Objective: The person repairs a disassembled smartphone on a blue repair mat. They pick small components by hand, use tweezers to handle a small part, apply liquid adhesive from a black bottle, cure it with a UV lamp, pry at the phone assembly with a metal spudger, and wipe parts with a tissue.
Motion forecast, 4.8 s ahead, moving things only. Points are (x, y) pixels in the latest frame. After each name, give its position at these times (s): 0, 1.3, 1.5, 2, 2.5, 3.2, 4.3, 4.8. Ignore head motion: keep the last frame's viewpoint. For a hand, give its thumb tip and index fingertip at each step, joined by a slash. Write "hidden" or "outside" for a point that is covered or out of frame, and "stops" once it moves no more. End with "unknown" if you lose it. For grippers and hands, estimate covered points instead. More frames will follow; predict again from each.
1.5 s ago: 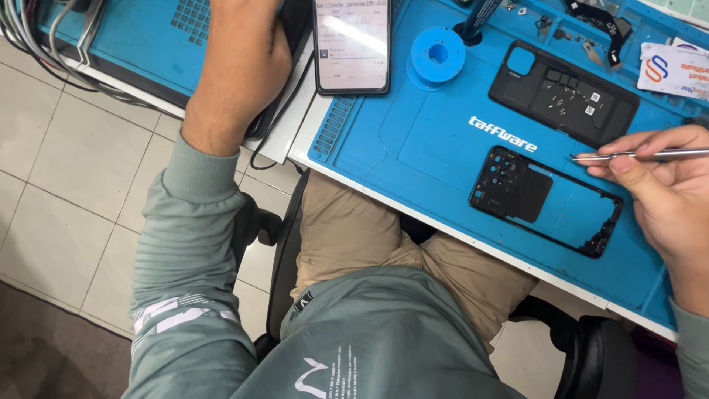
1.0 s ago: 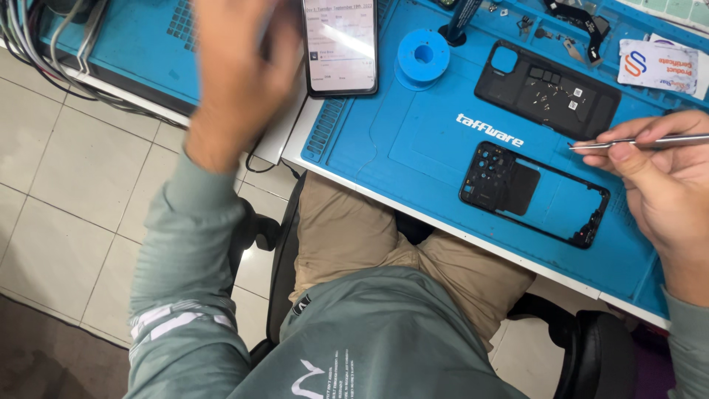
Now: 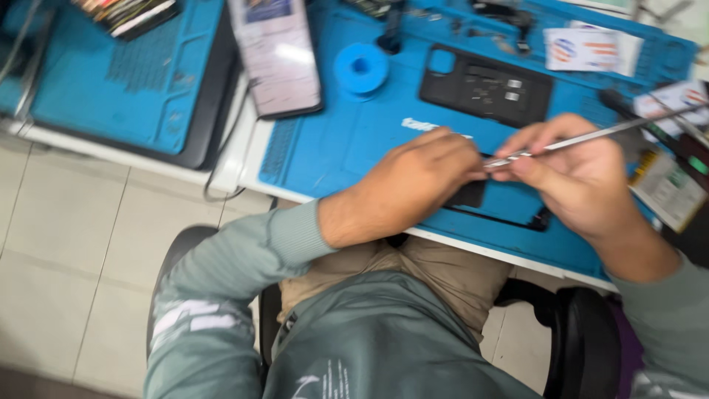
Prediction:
metal tweezers: (598, 134) (578, 186) stops
left hand: (478, 182)/(472, 169) (432, 157)/(424, 151) (434, 159)/(424, 153) (431, 163)/(412, 168) (430, 163)/(409, 168) (435, 165)/(420, 164) (439, 167)/(435, 156) (435, 169)/(441, 159)
right hand: (524, 161)/(535, 151) outside outside outside outside outside unknown

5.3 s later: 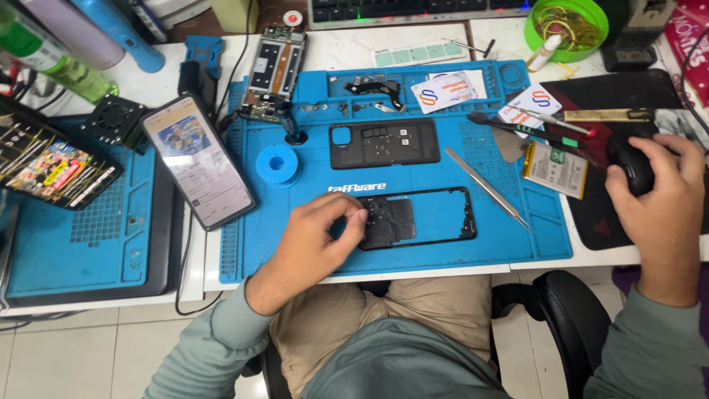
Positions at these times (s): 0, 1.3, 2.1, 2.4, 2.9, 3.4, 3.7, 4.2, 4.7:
black computer mouse: (631, 162) (634, 160) (632, 160) (630, 160) (611, 159) (626, 163) stops
tiny metal phone part: hidden hidden hidden (352, 195) (341, 185) hidden hidden hidden hidden
left hand: (363, 217)/(357, 219) (358, 208)/(353, 204) (356, 210)/(360, 203) (343, 199)/(349, 192) (330, 186)/(343, 177) (320, 186)/(327, 192) (324, 192)/(327, 193) (331, 197)/(333, 192) (330, 195)/(333, 191)
right hand: (618, 174)/(636, 157) (618, 175)/(635, 156) (621, 177)/(636, 159) (624, 174)/(638, 157) (618, 158)/(616, 148) (628, 183)/(637, 160) stops

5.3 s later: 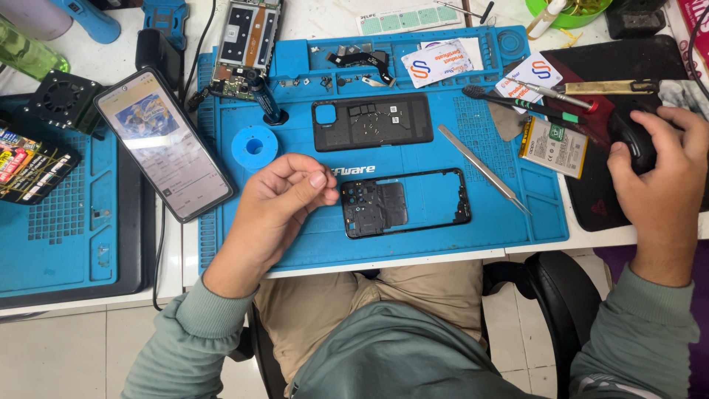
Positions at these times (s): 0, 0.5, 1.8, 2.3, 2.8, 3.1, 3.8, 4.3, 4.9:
black computer mouse: (634, 137) (671, 154) hidden hidden hidden (618, 162) (619, 156) (613, 160) (633, 149)
tiny metal phone part: hidden hidden (366, 170) (349, 174) (338, 177) hidden hidden hidden hidden
left hand: (316, 177)/(322, 174) (310, 177)/(315, 171) (353, 175)/(362, 170) (338, 178)/(350, 174) (328, 181)/(340, 174) (297, 182)/(317, 198) (316, 184)/(331, 190) (313, 185)/(332, 202) (332, 192)/(341, 188)

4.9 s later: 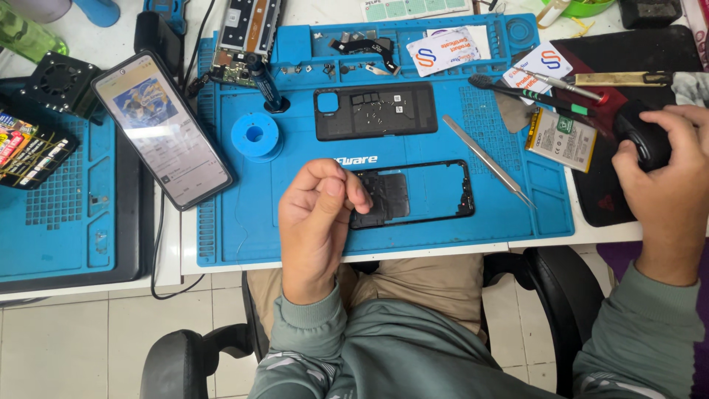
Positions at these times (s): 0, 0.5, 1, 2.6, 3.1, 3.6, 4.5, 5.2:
metal tweezers: (489, 161) (489, 161) (489, 161) (489, 161) (489, 161) (489, 161) (586, 168) (537, 284)
black computer mouse: (642, 134) (631, 142) (642, 134) (636, 147) stops
tiny metal phone part: hidden hidden hidden hidden (404, 208) (416, 207) (396, 211) (420, 234)
left hand: (331, 181)/(340, 178) (341, 182)/(337, 187) (332, 187)/(333, 180) (340, 177)/(343, 167) (395, 207)/(393, 204) (407, 211)/(404, 203) (391, 220)/(383, 216) (410, 247)/(392, 226)
right hand: (639, 162)/(649, 141) (619, 162)/(633, 146) (634, 159)/(645, 137) unknown

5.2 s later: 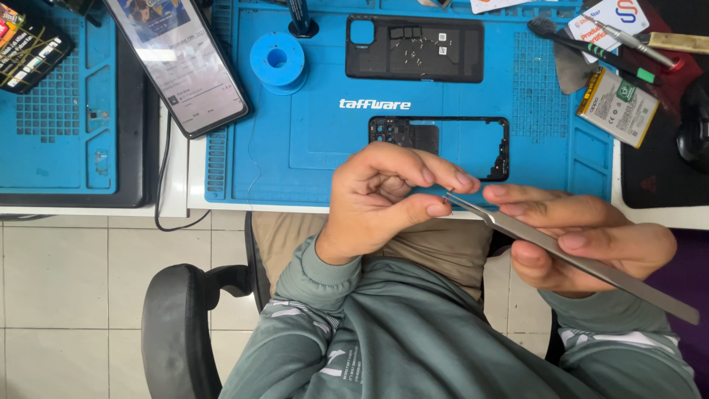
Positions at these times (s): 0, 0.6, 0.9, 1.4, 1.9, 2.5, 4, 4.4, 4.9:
metal tweezers: (571, 257) (570, 259) (598, 254) (545, 239) (538, 108) (567, 111) stops
black computer mouse: (696, 127) (696, 127) (696, 127) (696, 127) (696, 127) (696, 127) (698, 109) (701, 108) (704, 107)
left hand: (436, 204)/(421, 179) (438, 207)/(422, 188) (428, 190)/(425, 184) (453, 189)/(448, 183) (427, 168)/(424, 162) (391, 147)/(384, 138) (396, 144)/(388, 134) (397, 146)/(391, 134) (396, 150)/(385, 140)
right hand: (523, 250)/(577, 223) (523, 248)/(568, 226) (560, 252)/(575, 219) (459, 196)/(468, 176) (512, 155)/(514, 129) (611, 112)/(627, 94) (673, 137)/(700, 111) stops

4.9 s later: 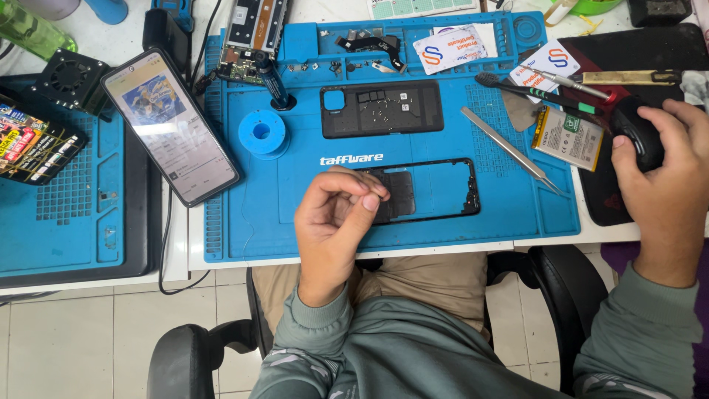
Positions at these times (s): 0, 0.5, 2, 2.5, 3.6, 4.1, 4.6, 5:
black computer mouse: (639, 132) (641, 136) (649, 139) (657, 136) (653, 134) (655, 133) (664, 132) (648, 133)
left hand: (374, 199)/(363, 191) (367, 196)/(361, 193) (371, 191)/(363, 181) (373, 193)/(360, 180) (379, 197)/(371, 189) (381, 196)/(371, 187) (384, 198)/(378, 192) (386, 204)/(374, 196)
right hand: (630, 156)/(646, 134) (635, 163)/(647, 141) (638, 162)/(655, 141) (639, 156)/(657, 137) (641, 160)/(658, 139) (645, 163)/(660, 141) (642, 152)/(664, 131) (636, 159)/(650, 138)

